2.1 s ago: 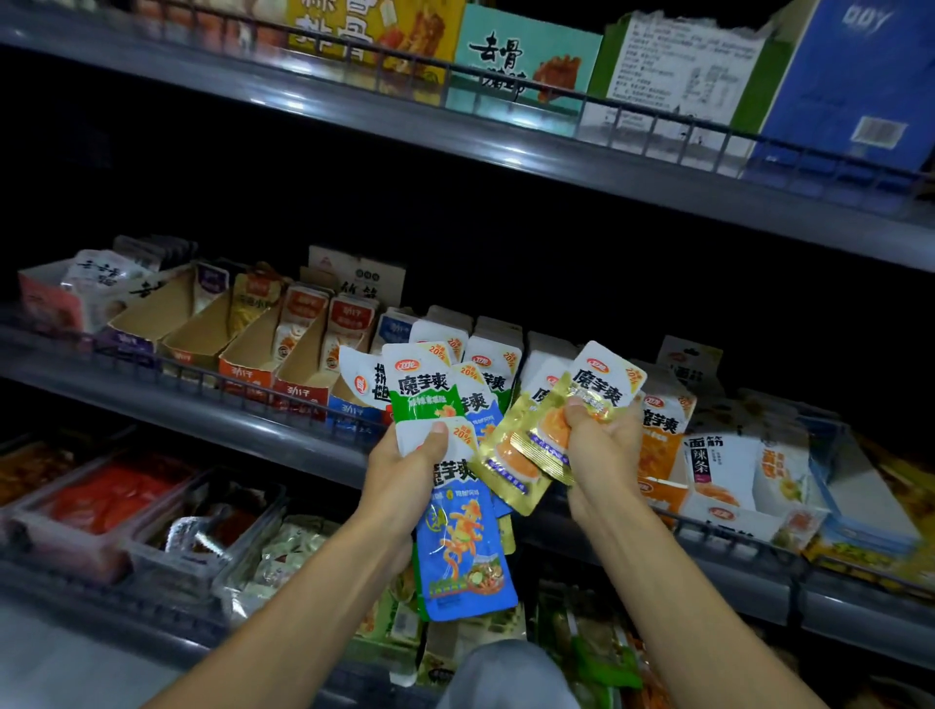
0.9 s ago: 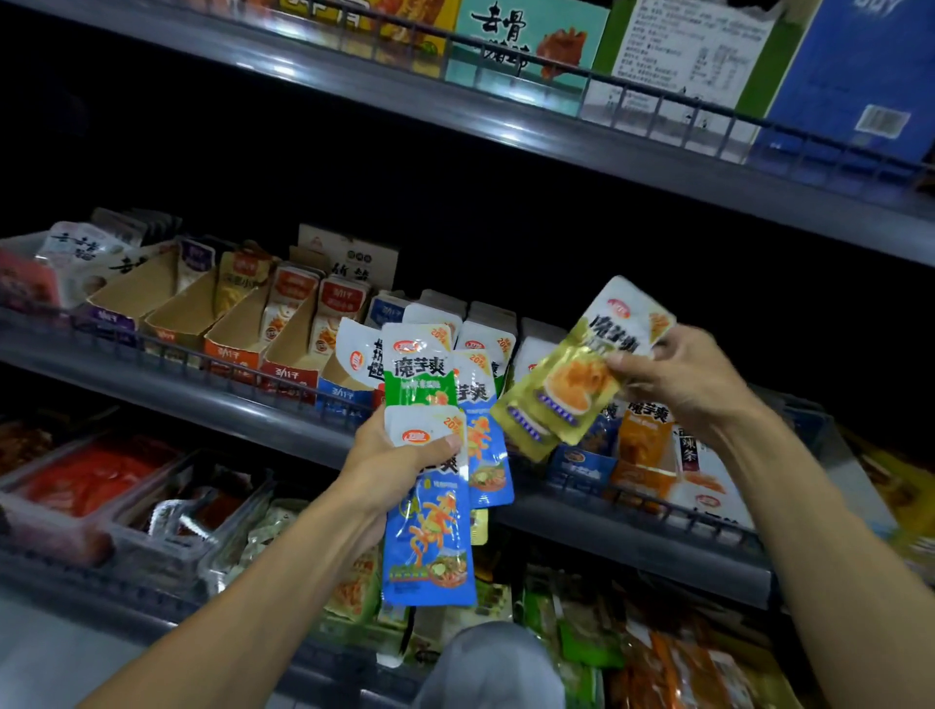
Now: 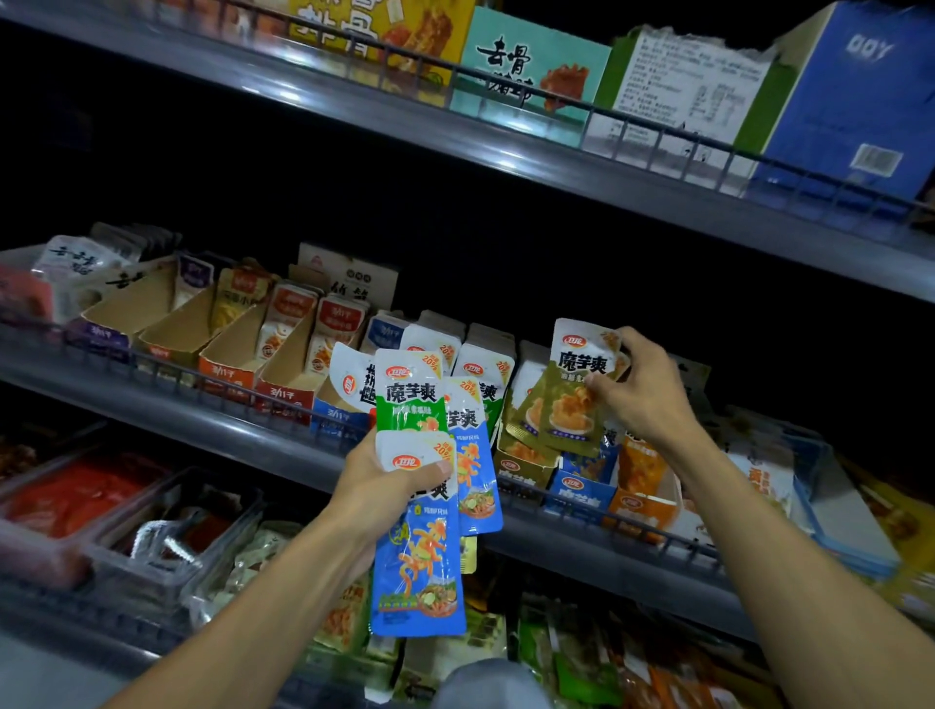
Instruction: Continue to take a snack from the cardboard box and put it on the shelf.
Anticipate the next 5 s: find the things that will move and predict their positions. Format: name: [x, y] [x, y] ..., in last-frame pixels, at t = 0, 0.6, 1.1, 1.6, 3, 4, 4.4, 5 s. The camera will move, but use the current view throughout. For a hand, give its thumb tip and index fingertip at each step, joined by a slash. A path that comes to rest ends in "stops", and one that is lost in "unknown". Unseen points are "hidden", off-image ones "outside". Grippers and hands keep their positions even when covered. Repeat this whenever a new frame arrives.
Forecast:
pair of gold snack packets: [573, 392] [538, 404] [544, 405] [539, 413] [530, 426] stops
red snack packet: [358, 383] [361, 383] [352, 386] [355, 385] [367, 388] [456, 376] [421, 376] [445, 361]
blue snack packet: [416, 537] [419, 536] [410, 537] [414, 539] [386, 573] [300, 576] [263, 555] [269, 533]
blue snack packet: [472, 458] [472, 458] [464, 457] [467, 458] [470, 509] [387, 496] [332, 470] [337, 456]
green snack packet: [411, 405] [413, 405] [402, 405] [408, 406] [419, 425] [328, 425] [260, 413] [265, 397]
left hand: [449, 463]/[430, 440] [451, 462]/[430, 438] [442, 464]/[423, 438] [445, 464]/[428, 439] [434, 493]/[433, 464] [345, 495]/[343, 470] [290, 471]/[283, 450] [295, 452]/[285, 434]
right hand: [584, 375]/[598, 330] [555, 394]/[566, 383] [560, 381]/[557, 329] [571, 369]/[582, 373] [474, 442]/[494, 425] [489, 357]/[491, 329] [467, 352]/[448, 337] [466, 325]/[475, 321]

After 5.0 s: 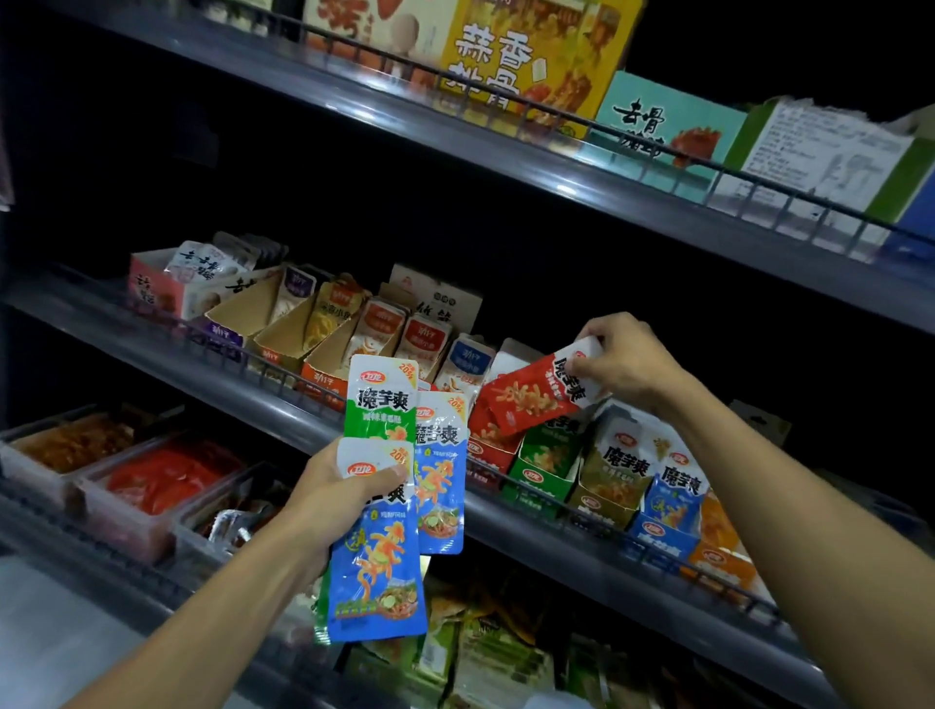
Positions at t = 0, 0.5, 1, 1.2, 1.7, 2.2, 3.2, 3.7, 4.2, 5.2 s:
red snack packet: [538, 392] [500, 411] [499, 409] [515, 394] stops
blue snack packet: [375, 541] [370, 536] [373, 546] [397, 550] [434, 547] [517, 506] [577, 488] [638, 529] [775, 476] [691, 497]
blue snack packet: [440, 474] [432, 469] [437, 474] [459, 472] [508, 501] hidden hidden hidden hidden hidden
green snack packet: [380, 411] [375, 406] [377, 413] [395, 413] [392, 420] [400, 413] [473, 410] [541, 424] [564, 427] [581, 438]
green snack packet: hidden hidden hidden hidden [407, 619] [455, 524] [509, 552] [543, 566] [575, 558] [572, 576]
gold snack packet: hidden hidden hidden hidden hidden [472, 419] [542, 435] [615, 458] [628, 490] [641, 511]
red snack packet: hidden hidden hidden hidden hidden hidden [520, 395] [596, 411] [609, 420] [633, 438]
left hand: [403, 466]/[394, 447] [397, 462]/[389, 443] [402, 464]/[392, 446] [420, 469]/[411, 450] [444, 471]/[425, 451] [450, 457]/[439, 436] [532, 508]/[508, 466] [582, 528]/[569, 484] [603, 519]/[590, 482] [611, 547]/[599, 498]
right hand: [565, 360]/[576, 358] [508, 392]/[513, 378] [506, 361]/[528, 347] [439, 463]/[464, 447] [487, 494]/[506, 465] [506, 498]/[511, 477] [567, 481]/[577, 479] [678, 518]/[675, 508] [810, 471]/[813, 464] [708, 451]/[718, 434]

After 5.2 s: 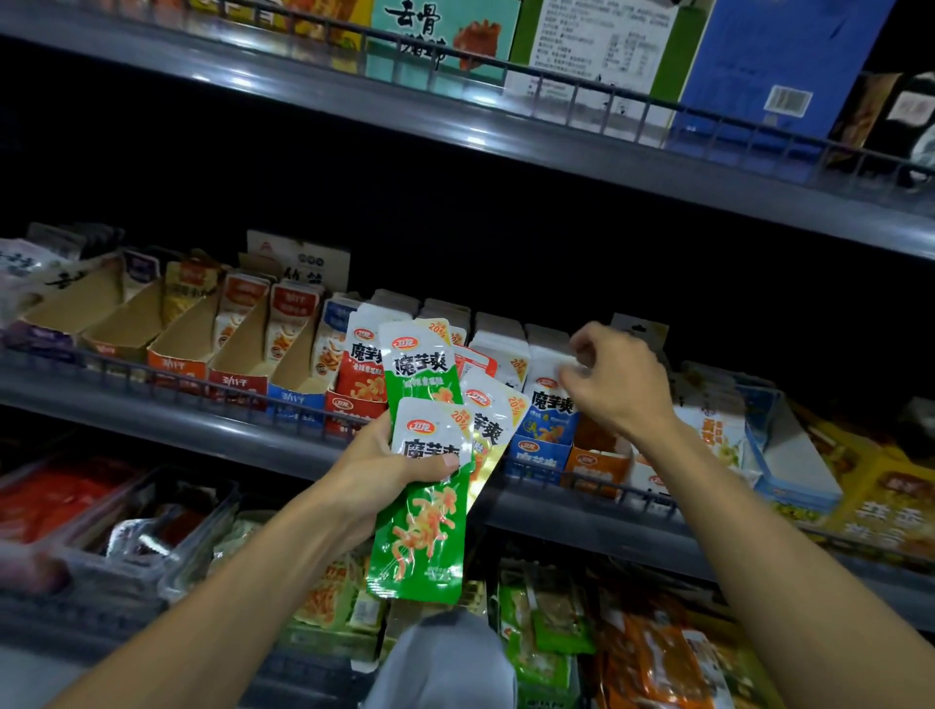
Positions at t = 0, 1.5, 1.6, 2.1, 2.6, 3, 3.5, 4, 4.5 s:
blue snack packet: [549, 409] [530, 414] stops
green snack packet: [424, 504] [419, 425] [415, 415] [459, 331] [444, 351] [435, 367] [425, 377] stops
gold snack packet: [486, 430] [342, 464] [320, 455] [293, 416] [299, 418] [304, 426] [308, 429] [392, 384] [507, 364]
red snack packet: [472, 361] [330, 383] [313, 373] [259, 371] [268, 366] [275, 371] [277, 373] [331, 391] [368, 439]
left hand: [457, 469]/[449, 426] [365, 445]/[348, 395] [348, 429]/[341, 389] [306, 409]/[290, 380] [308, 409]/[298, 379] [312, 419]/[306, 389] [315, 427]/[300, 394] [361, 452]/[347, 404] [378, 452]/[379, 432]
right hand: [560, 362]/[570, 345] [432, 390]/[440, 375] [428, 385]/[431, 374] [454, 310]/[470, 294] [436, 317]/[443, 298] [421, 336]/[430, 307] [407, 320]/[396, 307] [424, 354]/[433, 349] [518, 347]/[529, 322]

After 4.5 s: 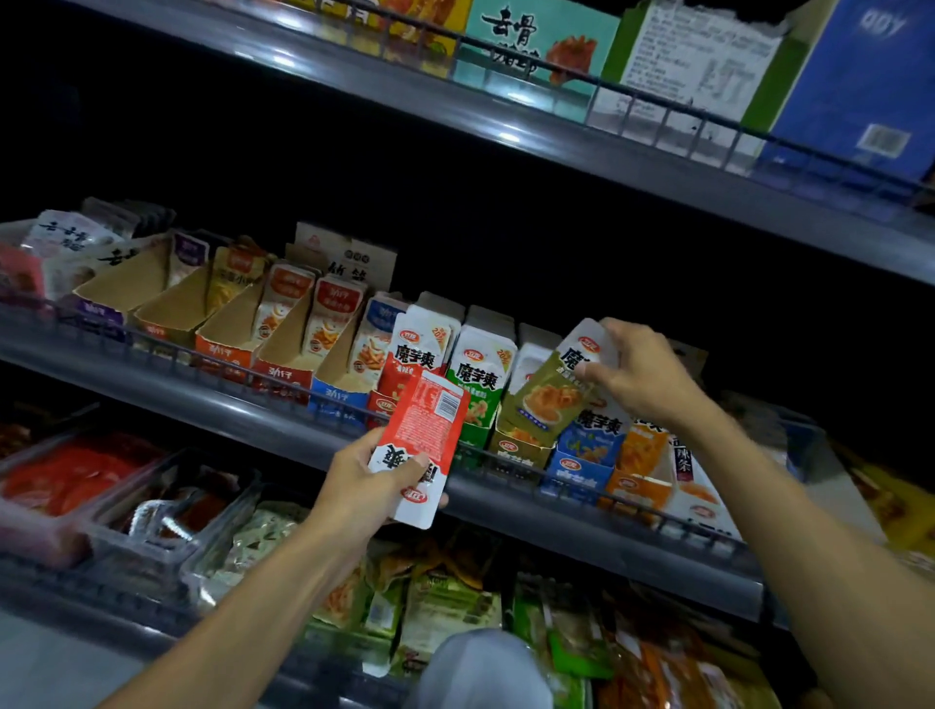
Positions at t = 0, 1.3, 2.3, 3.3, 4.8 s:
gold snack packet: [562, 380] [530, 405] [530, 405] [530, 405] hidden
red snack packet: [419, 444] [365, 430] [446, 319] [406, 361] hidden
left hand: [429, 459]/[429, 439] [348, 384]/[390, 434] [392, 416]/[376, 373] [362, 426]/[361, 393] unknown
right hand: [571, 363]/[583, 339] [420, 424]/[399, 415] [464, 294]/[474, 295] [398, 323]/[413, 308] outside

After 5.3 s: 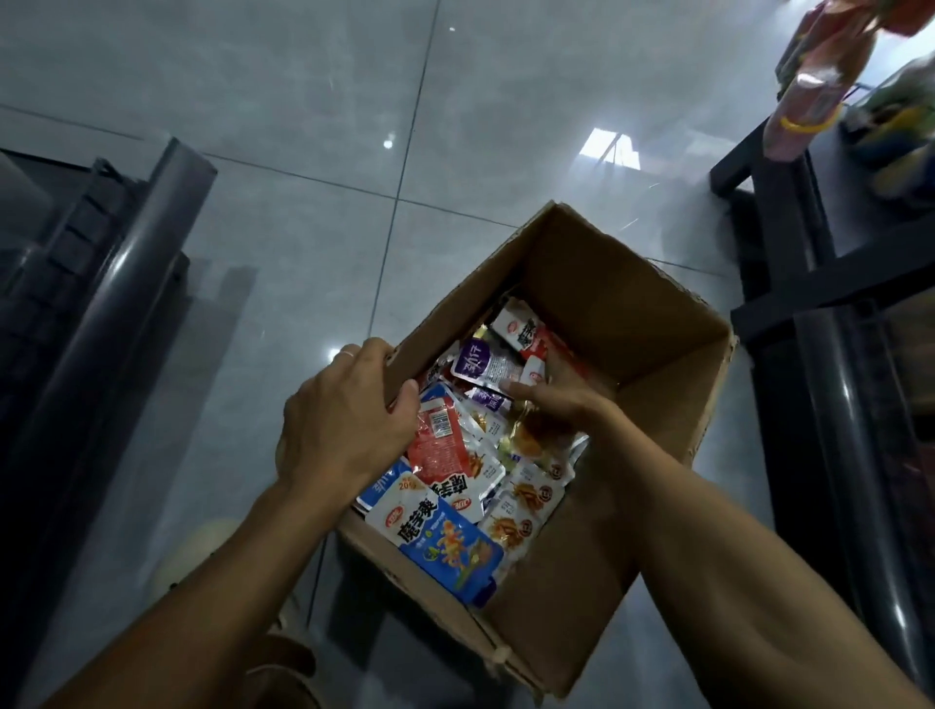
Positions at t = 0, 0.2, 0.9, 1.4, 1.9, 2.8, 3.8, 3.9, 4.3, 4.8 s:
open cardboard box: [533, 446] [544, 472] [544, 475] [554, 483] [532, 441] [597, 478] stops
red snack packet: [446, 453] [446, 453] [446, 453] [446, 453] [508, 428] [839, 593] hidden hidden hidden hidden
pair of red snack packets: hidden hidden hidden hidden [533, 336] [804, 312] hidden hidden hidden hidden
gold snack packet: hidden hidden hidden hidden [564, 506] outside hidden hidden hidden hidden
left hand: [413, 372]/[388, 356] [407, 369]/[394, 367] [398, 360]/[392, 362] [406, 362]/[402, 359] [374, 365]/[376, 376] [794, 455]/[783, 412] unknown
right hand: [486, 381]/[529, 353] [508, 434]/[514, 381] [491, 432]/[505, 409] [420, 502]/[449, 457] [524, 420]/[523, 406] [763, 515]/[782, 434] unknown

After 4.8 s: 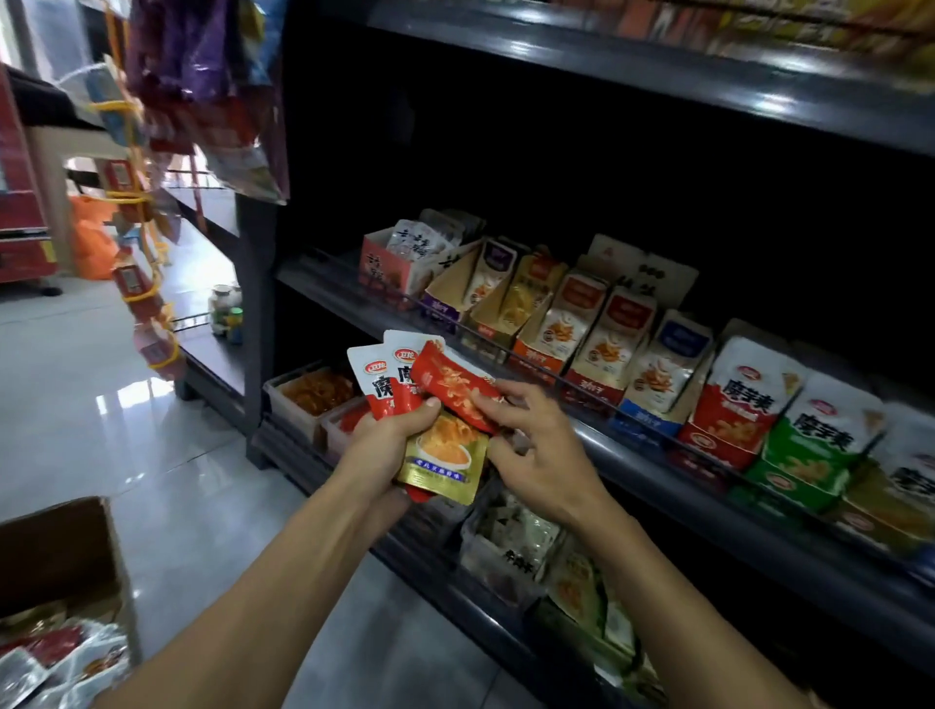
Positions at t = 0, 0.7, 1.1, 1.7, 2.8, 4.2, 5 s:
red snack packet: [460, 386] [772, 491] [868, 473] [894, 442] [782, 403] hidden hidden
pair of red snack packets: [392, 379] [599, 496] [644, 473] [651, 440] [655, 420] [665, 411] [796, 435]
gold snack packet: [446, 446] [608, 580] [648, 566] [650, 517] [660, 484] [666, 493] [683, 511]
blue-and-white and purple snack packets: hidden hidden [616, 435] [607, 422] [618, 404] [620, 395] [653, 430]
left hand: [444, 404]/[447, 400] [608, 556]/[609, 526] [645, 544]/[636, 492] [645, 501]/[633, 465] [652, 473]/[644, 438] [657, 473]/[642, 423] [667, 491]/[667, 460]
right hand: [480, 431]/[465, 399] [642, 455]/[664, 438] [719, 446]/[733, 425] [849, 433]/[869, 415] [797, 385]/[793, 357] [737, 420]/[726, 403] [827, 441]/[834, 436]

